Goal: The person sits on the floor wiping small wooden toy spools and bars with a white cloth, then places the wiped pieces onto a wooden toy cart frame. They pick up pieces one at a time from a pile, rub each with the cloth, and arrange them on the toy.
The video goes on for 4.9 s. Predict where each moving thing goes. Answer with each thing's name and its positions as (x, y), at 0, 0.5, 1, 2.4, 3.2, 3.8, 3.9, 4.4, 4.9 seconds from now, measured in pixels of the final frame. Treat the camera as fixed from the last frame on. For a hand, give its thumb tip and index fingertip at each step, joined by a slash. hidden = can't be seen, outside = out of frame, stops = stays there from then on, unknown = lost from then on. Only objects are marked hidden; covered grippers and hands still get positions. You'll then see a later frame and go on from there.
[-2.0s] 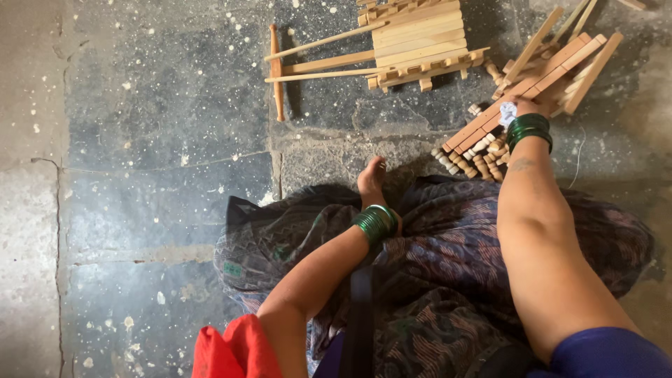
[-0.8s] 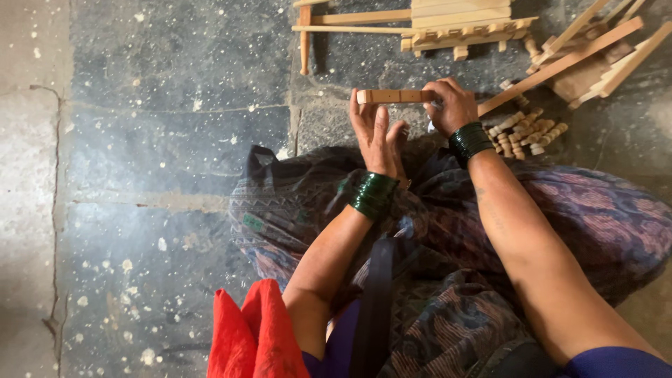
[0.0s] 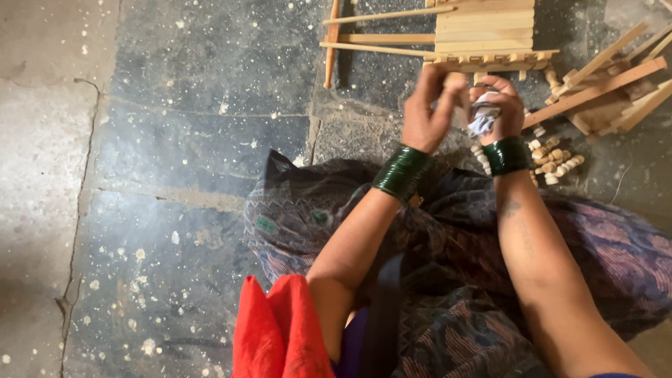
white cloth: (484, 114) (462, 126) (437, 118) (457, 133) (450, 128) (454, 131) (449, 133) (435, 130) (435, 129)
long grooved wooden bar: (464, 97) (464, 97) (429, 89) (443, 123) (442, 122) (440, 124) (437, 126) (418, 116) (436, 119)
left hand: (457, 81)/(453, 72) (461, 65)/(465, 62) (403, 65)/(416, 62) (402, 74)/(418, 79) (413, 75)/(430, 80) (407, 78)/(425, 82) (404, 78)/(424, 81) (372, 69)/(395, 68) (433, 88)/(453, 85)
right hand: (489, 91)/(484, 79) (477, 85)/(461, 90) (440, 78)/(431, 78) (446, 124)/(453, 123) (436, 118)/(444, 111) (434, 125)/(449, 119) (429, 127)/(444, 125) (420, 125)/(432, 123) (411, 115)/(416, 111)

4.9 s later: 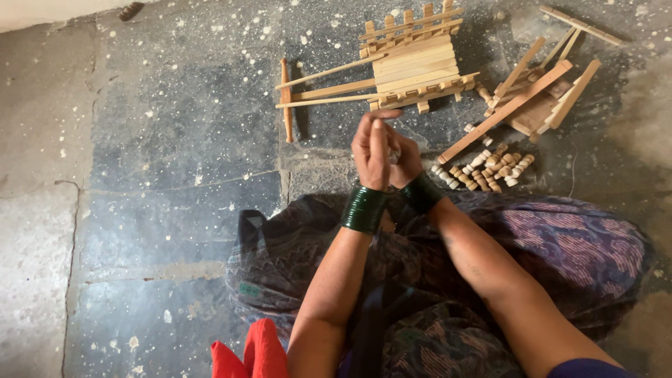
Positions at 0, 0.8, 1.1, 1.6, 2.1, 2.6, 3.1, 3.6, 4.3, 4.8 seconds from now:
white cloth: (395, 155) (387, 133) (378, 149) (381, 130) (384, 153) (378, 125) (379, 145) (382, 168) (387, 168) (383, 174)
long grooved wooden bar: (391, 147) (384, 119) (372, 135) (371, 122) (363, 131) (367, 112) (364, 122) (363, 140) (372, 145) (366, 148)
left hand: (378, 123)/(394, 117) (376, 89)/(395, 90) (360, 94)/(379, 95) (376, 106)/(384, 58) (338, 89)/(339, 90) (367, 87)/(359, 77) (351, 85)/(362, 73) (337, 96)/(348, 90) (359, 89)/(371, 80) (340, 90)/(351, 77)
right hand: (370, 147)/(374, 143) (365, 136)/(371, 132) (365, 153)/(370, 141) (360, 137)/(362, 126) (368, 153)/(378, 144) (354, 126)/(361, 115) (359, 148)/(368, 133) (383, 129)/(367, 140) (385, 125)/(378, 136) (379, 134)/(372, 139)

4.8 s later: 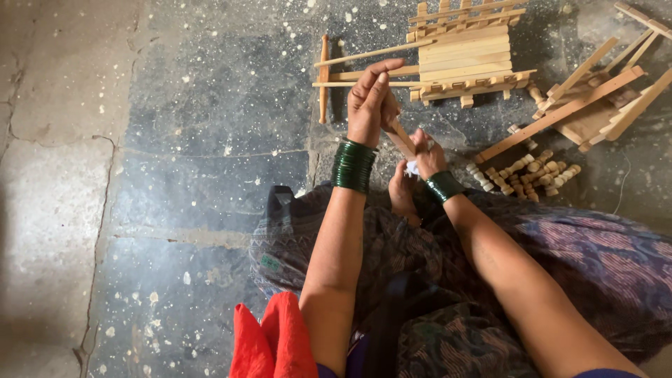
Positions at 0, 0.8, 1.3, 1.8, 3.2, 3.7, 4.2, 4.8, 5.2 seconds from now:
white cloth: (413, 168) (428, 112) (481, 66) (479, 71) (639, 90) hidden hidden (554, 139) (537, 137)
long grooved wooden bar: (402, 140) (409, 102) (479, 59) (470, 73) stops
left hand: (384, 75)/(398, 63) (319, 91)/(320, 70) (476, 206)/(481, 192) (451, 201)/(455, 197) (469, 197)/(447, 162) (449, 215)/(437, 187) (454, 208)/(440, 191) (471, 189)/(471, 184) (462, 200)/(464, 196)
right hand: (415, 126)/(406, 131) (408, 109)/(409, 96) (481, 64)/(470, 54) (476, 69)/(467, 65) (617, 68)/(627, 57) unknown

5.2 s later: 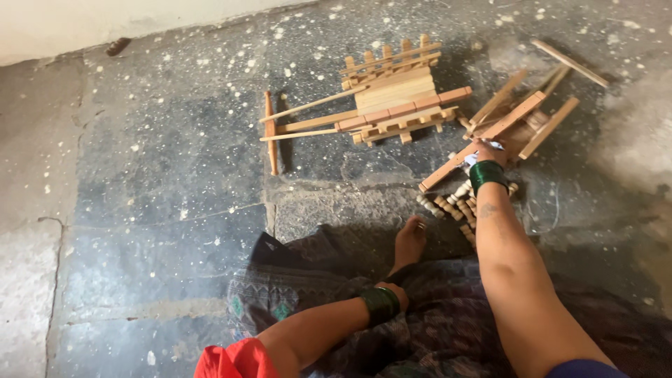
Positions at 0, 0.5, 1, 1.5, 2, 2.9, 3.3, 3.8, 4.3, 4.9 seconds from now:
white cloth: (478, 155) (483, 133) (381, 187) (375, 198) (370, 186) (355, 209) (386, 191) (390, 184) (359, 202) (350, 211)
long grooved wooden bar: (484, 141) (507, 104) (363, 186) (355, 193) (342, 198) (349, 206) (358, 199) (356, 197) stops
left hand: (423, 223)/(424, 219) (429, 248)/(421, 218) (331, 194)/(321, 173) (310, 191)/(318, 183) (314, 186)/(325, 176) (317, 176)/(320, 171) (318, 169)/(320, 164) (309, 171)/(313, 164) (316, 179)/(317, 163) (315, 177)/(317, 165)
right hand: (474, 128)/(482, 129) (476, 118)/(480, 109) (369, 183)/(371, 182) (366, 196)/(362, 186) (352, 195)/(339, 185) (347, 181)/(342, 183) (379, 168)/(374, 172) (384, 168)/(380, 172) (352, 179)/(346, 178) (343, 181)/(337, 181)

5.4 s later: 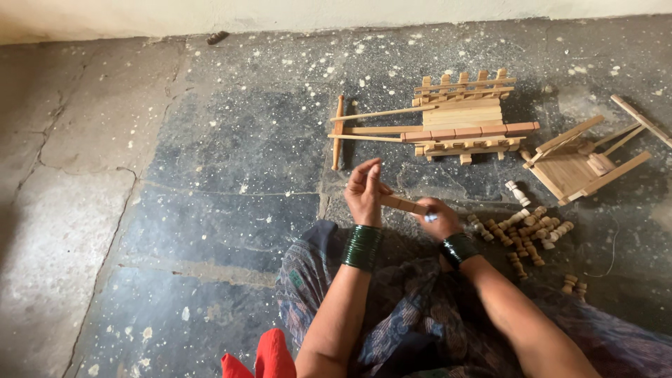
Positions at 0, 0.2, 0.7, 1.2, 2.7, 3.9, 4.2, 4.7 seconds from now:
white cloth: (430, 217) (398, 210) (431, 221) (426, 204) hidden (427, 212) (429, 202) (423, 175)
long grooved wooden bar: (410, 207) (403, 205) (413, 211) (420, 188) (419, 198) (412, 183) (412, 182) (418, 167)
left hand: (373, 168)/(375, 162) (369, 168)/(374, 163) (375, 170)/(389, 175) (422, 141)/(432, 158) (418, 159)/(411, 144) (368, 140)/(385, 120) (371, 140)/(384, 120) (406, 150)/(415, 122)
right hand: (410, 210)/(413, 205) (383, 206)/(386, 197) (416, 216)/(420, 206) (406, 195)/(415, 190) (418, 219)/(425, 203) (418, 198)/(427, 187) (416, 196)/(426, 187) (409, 171)/(408, 169)

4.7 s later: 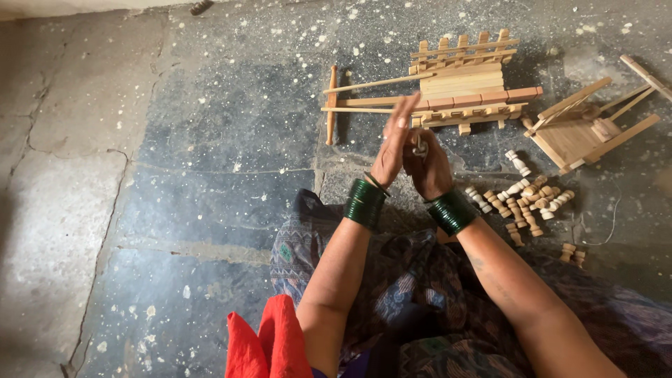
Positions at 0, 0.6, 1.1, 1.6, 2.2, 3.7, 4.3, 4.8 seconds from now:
white cloth: (420, 148) (416, 177) (417, 188) (407, 173) (410, 173) (413, 157) (407, 171) (407, 171)
long grooved wooden bar: (415, 140) (412, 145) (408, 148) (399, 149) (406, 144) (411, 146) stops
left hand: (402, 122)/(412, 92) (396, 120)/(404, 103) (390, 117)/(387, 118) (385, 120)/(382, 114) (394, 120)/(392, 105) (407, 131)/(409, 114) (408, 127)/(410, 111) (406, 124)/(407, 107)
right hand: (406, 144)/(405, 143) (433, 141)/(417, 154) (429, 150)/(417, 166) (401, 159)/(406, 145) (403, 165)/(413, 151) (402, 157)/(411, 134) (406, 161)/(415, 146) (403, 165)/(414, 151)

